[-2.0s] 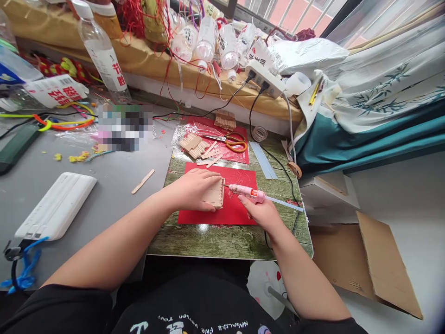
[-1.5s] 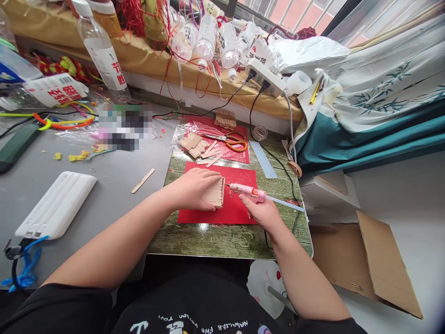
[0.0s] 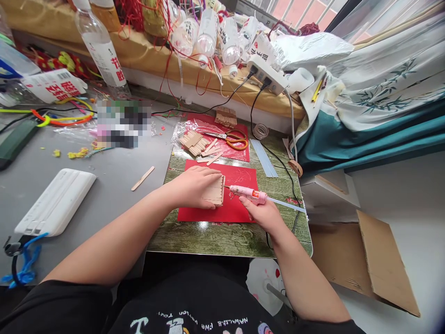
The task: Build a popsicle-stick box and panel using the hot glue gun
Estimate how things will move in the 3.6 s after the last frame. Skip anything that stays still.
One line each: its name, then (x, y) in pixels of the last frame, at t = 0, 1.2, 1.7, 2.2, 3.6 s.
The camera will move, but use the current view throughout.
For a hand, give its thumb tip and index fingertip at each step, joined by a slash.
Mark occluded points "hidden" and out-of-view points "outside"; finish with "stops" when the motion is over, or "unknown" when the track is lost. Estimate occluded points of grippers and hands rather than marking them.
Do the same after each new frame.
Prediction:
pink hot glue gun: (252, 195) (253, 202) (253, 203) (253, 198) (254, 204)
right hand: (241, 197)/(237, 194) (240, 205)/(234, 198) (241, 205)/(235, 197) (241, 200)/(237, 198) (241, 206)/(237, 204)

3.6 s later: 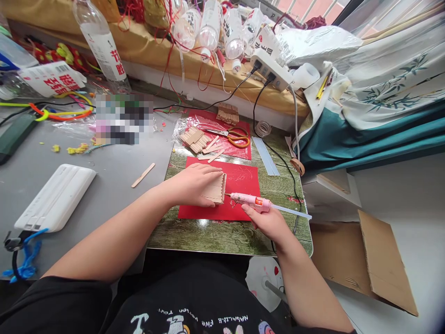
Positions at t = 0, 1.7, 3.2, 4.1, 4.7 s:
pink hot glue gun: (255, 202) hidden (260, 195) stops
left hand: (213, 204)/(225, 175) (213, 204)/(224, 175) (213, 203)/(223, 170) (223, 203)/(233, 170) (222, 204)/(233, 173)

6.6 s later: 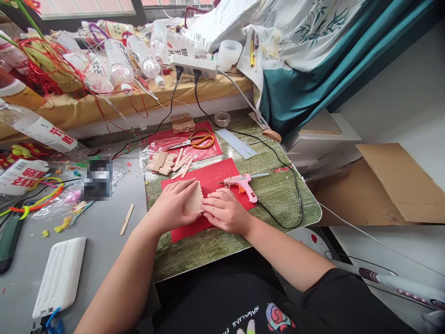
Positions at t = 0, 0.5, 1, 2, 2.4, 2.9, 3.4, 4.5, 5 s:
left hand: (199, 211)/(201, 183) (199, 211)/(202, 184) (201, 212)/(205, 189) (200, 212)/(203, 188) (193, 215)/(196, 188) (185, 216)/(186, 187) (184, 218)/(182, 186) stops
right hand: (207, 214)/(198, 209) (206, 217)/(197, 209) (207, 215)/(198, 206) (208, 214)/(198, 203) (210, 210)/(203, 203) (206, 214)/(200, 212) (206, 213)/(201, 212) (192, 214)/(190, 190) (198, 213)/(190, 194)

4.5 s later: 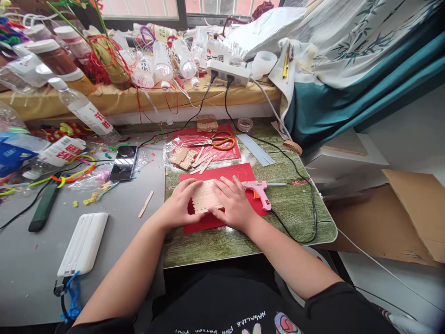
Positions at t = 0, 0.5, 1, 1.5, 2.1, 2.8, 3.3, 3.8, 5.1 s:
left hand: (203, 213)/(204, 182) (202, 213)/(204, 182) (202, 213)/(203, 182) (202, 213)/(203, 182) (202, 213)/(203, 183) (202, 213)/(202, 183) (199, 221)/(193, 177) (196, 217)/(187, 178) (194, 208)/(191, 191)
right hand: (209, 209)/(209, 185) (215, 209)/(211, 189) (214, 203)/(215, 185) (210, 202)/(213, 182) (216, 198)/(216, 179) (212, 205)/(212, 185) (222, 211)/(227, 199) (221, 209)/(225, 193) (222, 193)/(218, 182)

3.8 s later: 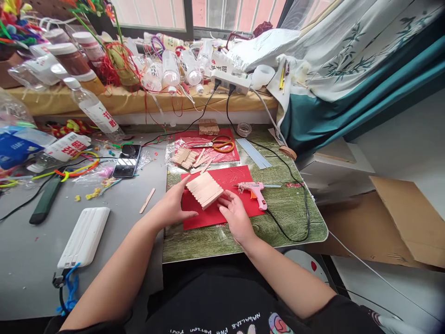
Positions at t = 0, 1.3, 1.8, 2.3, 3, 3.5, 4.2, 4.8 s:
left hand: (197, 214)/(190, 176) (195, 204)/(192, 189) (194, 216)/(195, 202) (198, 219)/(199, 195) (195, 215)/(198, 192) (199, 216)/(204, 193) (195, 214)/(198, 191) (195, 213)/(198, 190)
right hand: (221, 206)/(225, 192) (222, 191)/(219, 181) (224, 200)/(218, 185) (217, 205)/(212, 186) (207, 203)/(207, 180) (203, 207)/(203, 182) (198, 207)/(196, 183) (194, 208)/(193, 184)

